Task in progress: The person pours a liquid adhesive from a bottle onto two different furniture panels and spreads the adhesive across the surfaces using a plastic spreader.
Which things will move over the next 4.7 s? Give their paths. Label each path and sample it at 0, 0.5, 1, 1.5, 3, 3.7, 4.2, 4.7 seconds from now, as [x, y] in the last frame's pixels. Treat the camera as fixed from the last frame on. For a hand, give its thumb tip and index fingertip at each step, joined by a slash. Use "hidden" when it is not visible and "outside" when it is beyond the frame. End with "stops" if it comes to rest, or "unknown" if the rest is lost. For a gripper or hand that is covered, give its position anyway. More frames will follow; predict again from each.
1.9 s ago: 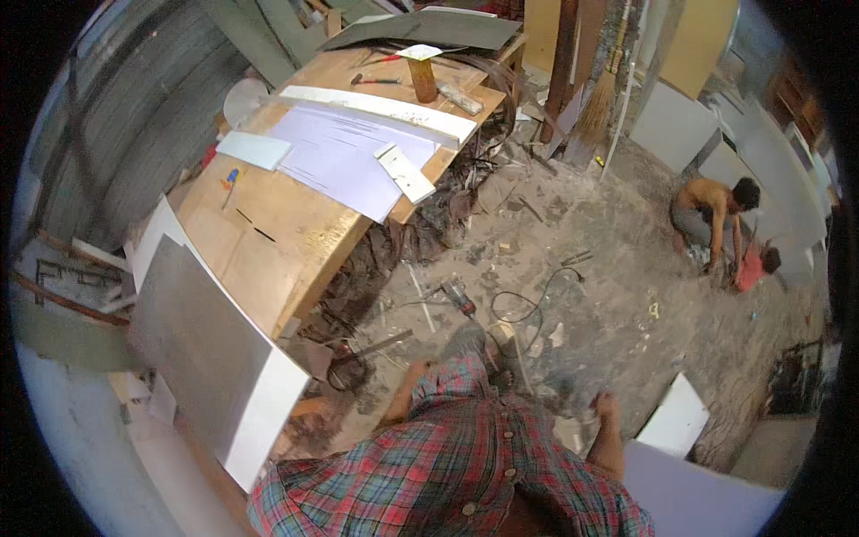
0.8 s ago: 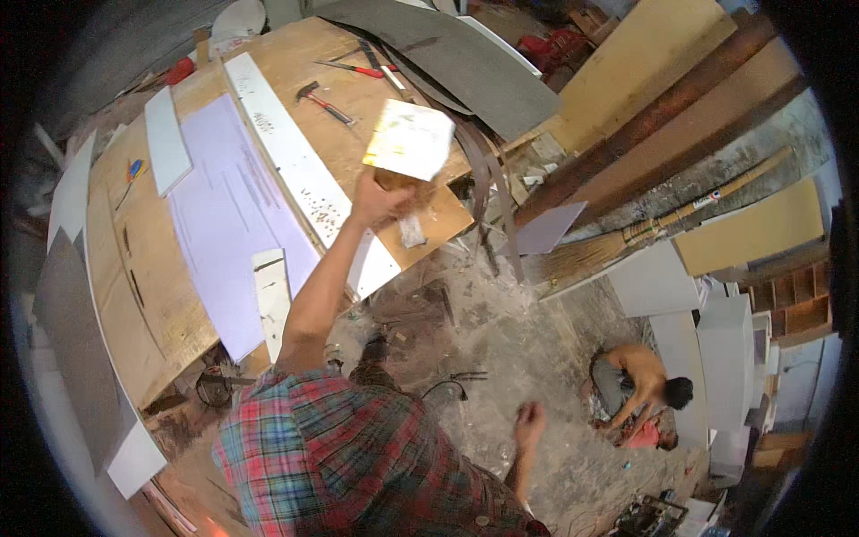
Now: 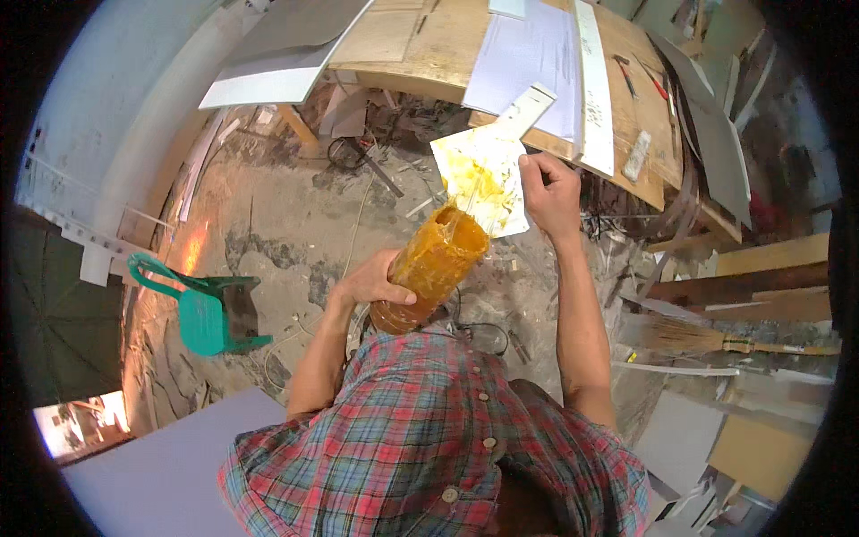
amber adhesive bottle: [429, 268] [272, 260] [210, 214] [217, 162] [181, 92] [224, 22] [271, 0] outside
white plastic spreader card: [482, 180] [412, 33] [349, 75] [276, 62] [252, 109] [200, 76] [247, 43] [252, 55]
left hand: [418, 304]/[434, 262] [268, 290]/[287, 261] [213, 232]/[224, 218] [225, 174]/[225, 169] [179, 102]/[187, 96] [219, 32]/[232, 26] [266, 5]/outside outside
right hand: [523, 158]/[522, 164] [438, 17]/[426, 30] [378, 71]/[375, 75] [302, 57]/[296, 63] [280, 116]/[282, 120] [202, 102]/[216, 98] [254, 65]/[262, 68] [257, 78]/[266, 79]

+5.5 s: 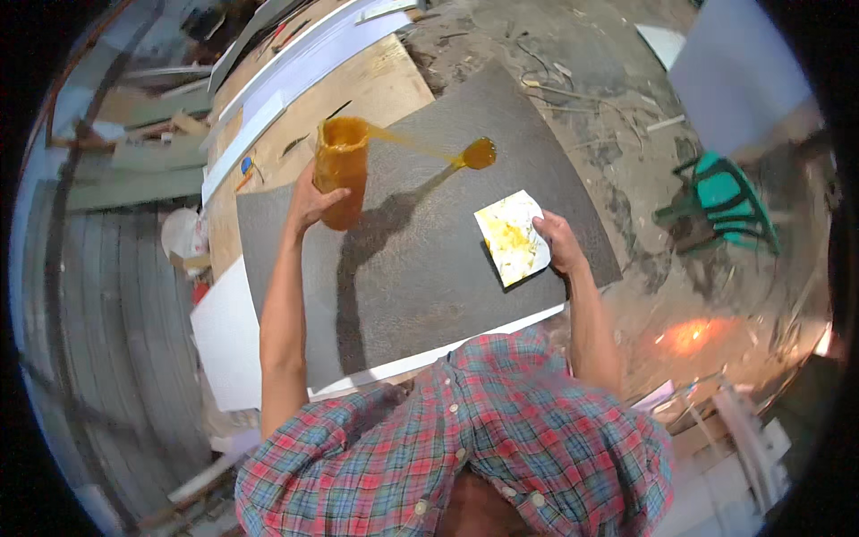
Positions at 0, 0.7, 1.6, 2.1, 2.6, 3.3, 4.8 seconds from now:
amber adhesive bottle: [341, 172] [192, 257] [211, 238] [212, 219] [223, 212] [223, 212] hidden
white plastic spreader card: [513, 238] [393, 207] [489, 266] [477, 269] [488, 287] [486, 285] [568, 219]
gray laminate sheet: [423, 235] [423, 235] [423, 235] [423, 235] [423, 235] [434, 252] [472, 242]
left hand: [350, 188]/[337, 151] [222, 239]/[213, 214] [230, 223]/[231, 233] [228, 203]/[220, 218] [237, 217]/[230, 217] [331, 343]/[316, 342] [576, 279]/[542, 262]
right hand: [533, 220]/[520, 217] [418, 216]/[398, 209] [502, 265]/[506, 260] [488, 270]/[486, 263] [499, 276]/[495, 274] [499, 273]/[494, 271] [574, 194]/[575, 198]

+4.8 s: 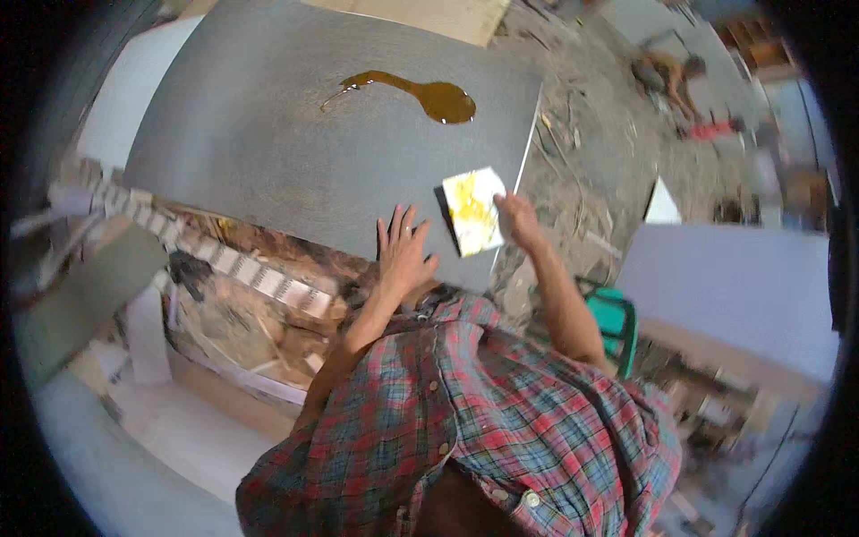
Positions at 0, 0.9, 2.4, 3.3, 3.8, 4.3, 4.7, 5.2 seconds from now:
white plastic spreader card: [475, 211] [467, 104] [526, 77] [523, 91] [518, 94] [513, 139] [490, 216] [493, 307]
left hand: [440, 258]/[426, 219] [489, 230]/[466, 218] [508, 223]/[499, 200] [504, 222]/[501, 198] [479, 236]/[470, 208] [428, 235]/[417, 206] [421, 233]/[415, 203] [422, 238]/[420, 204]
right hand: [498, 197]/[495, 203] [486, 87]/[467, 97] [545, 72]/[531, 79] [542, 95]/[529, 87] [536, 92]/[528, 86] [528, 146]/[530, 142] [508, 220]/[496, 209] [504, 324]/[503, 315]

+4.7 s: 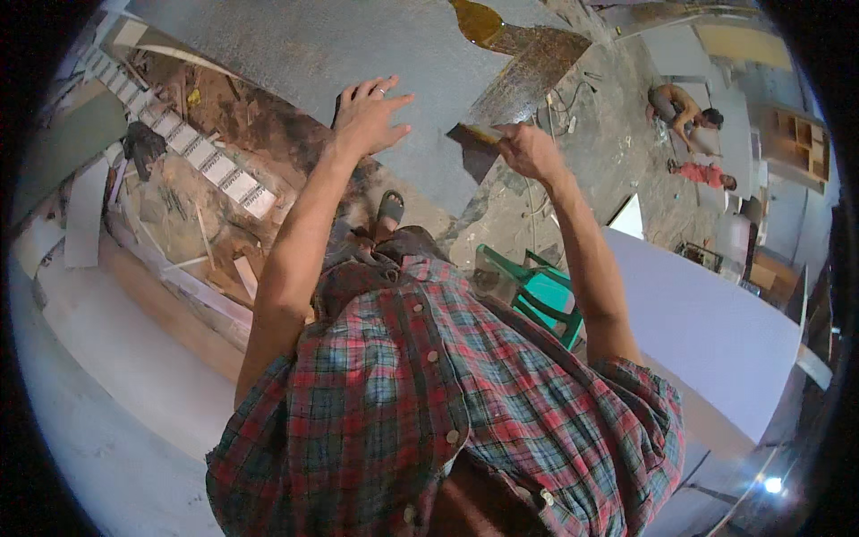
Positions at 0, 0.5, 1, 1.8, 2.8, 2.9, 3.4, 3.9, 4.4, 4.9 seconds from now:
white plastic spreader card: [485, 134] [459, 231] [571, 44] [538, 43] [568, 51] [577, 46] [566, 45] [556, 27] [496, 57] [419, 170]
left hand: [406, 127]/[410, 96] [404, 133]/[413, 100] [408, 137]/[431, 98] [397, 150]/[419, 113] [397, 149]/[417, 112] [399, 149]/[418, 111] [400, 149]/[417, 111] [404, 146]/[419, 110] [392, 130]/[420, 102] [319, 104]/[354, 69]
right hand: [502, 144]/[493, 130] [467, 252]/[467, 243] [597, 65]/[597, 62] [535, 54]/[532, 40] [561, 56]/[564, 59] [565, 50]/[567, 58] [558, 53]/[558, 58] [555, 32]/[557, 38] [506, 75]/[500, 59] [425, 198]/[420, 170]

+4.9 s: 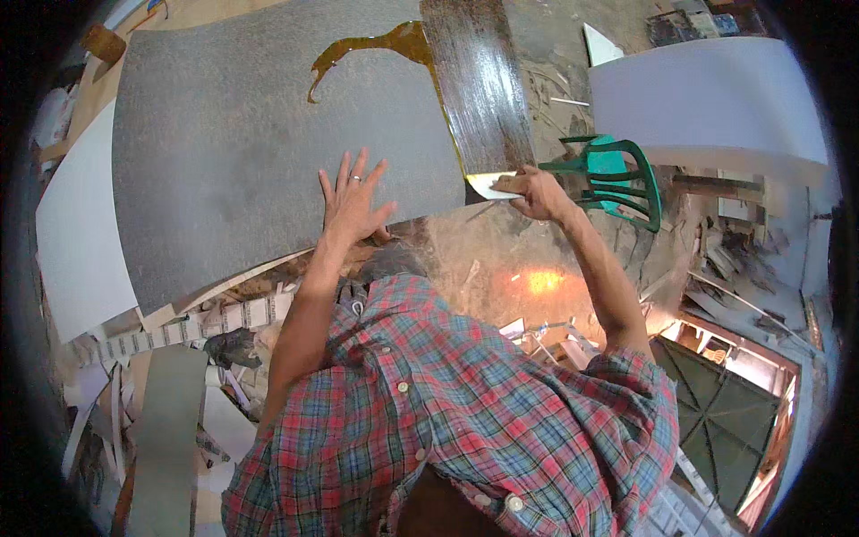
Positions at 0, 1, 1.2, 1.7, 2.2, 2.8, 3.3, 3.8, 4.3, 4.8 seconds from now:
white plastic spreader card: [494, 185] [417, 6] [419, 14] [416, 2] outside outside [441, 85] [465, 184] [455, 223] [360, 6]
left hand: [388, 207]/[382, 163] [400, 209]/[388, 169] [399, 209]/[389, 168] [398, 215]/[389, 172] [397, 212]/[388, 171] [402, 208]/[388, 169] [402, 206]/[393, 162] [371, 210]/[367, 165] [336, 215]/[321, 169] [335, 226]/[318, 182]
right hand: [515, 200]/[495, 185] [427, 17]/[410, 7] [429, 26]/[414, 16] [425, 17]/[410, 2] [418, 9]/outside [422, 4]/outside [462, 100]/[442, 86] [484, 206]/[465, 186] [488, 221]/[480, 224] [382, 12]/[368, 6]

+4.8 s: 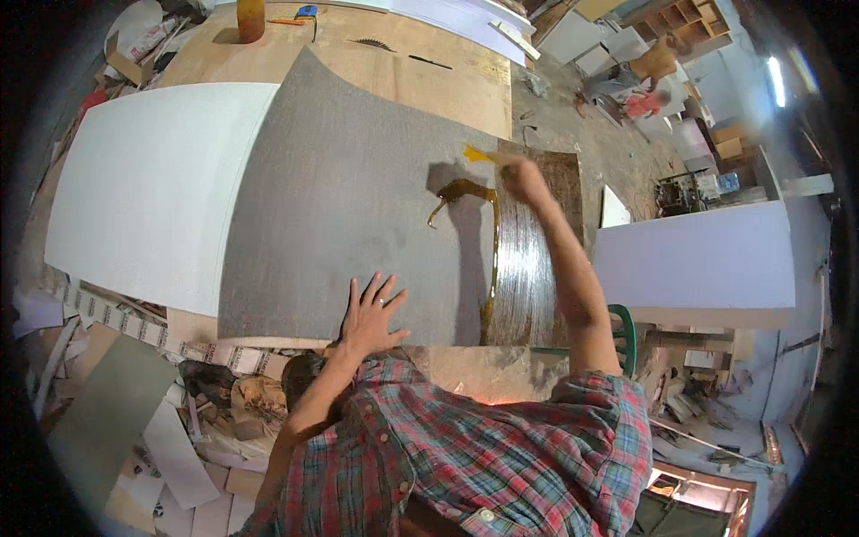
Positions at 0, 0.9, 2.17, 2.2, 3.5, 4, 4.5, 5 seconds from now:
white plastic spreader card: [487, 157] [490, 270] [461, 168] [460, 178] [490, 160] [413, 240] [538, 136] [507, 132]
left hand: [406, 333]/[403, 292] [404, 333]/[403, 294] [403, 342]/[399, 307] [403, 342]/[399, 307] [402, 338]/[390, 306] [400, 337]/[395, 304] stops
right hand: [502, 173]/[492, 161] [507, 282]/[493, 266] [473, 184]/[463, 172] [472, 189]/[461, 178] [494, 176]/[486, 158] [414, 262]/[404, 239] [551, 145]/[558, 149] [500, 142]/[512, 142]

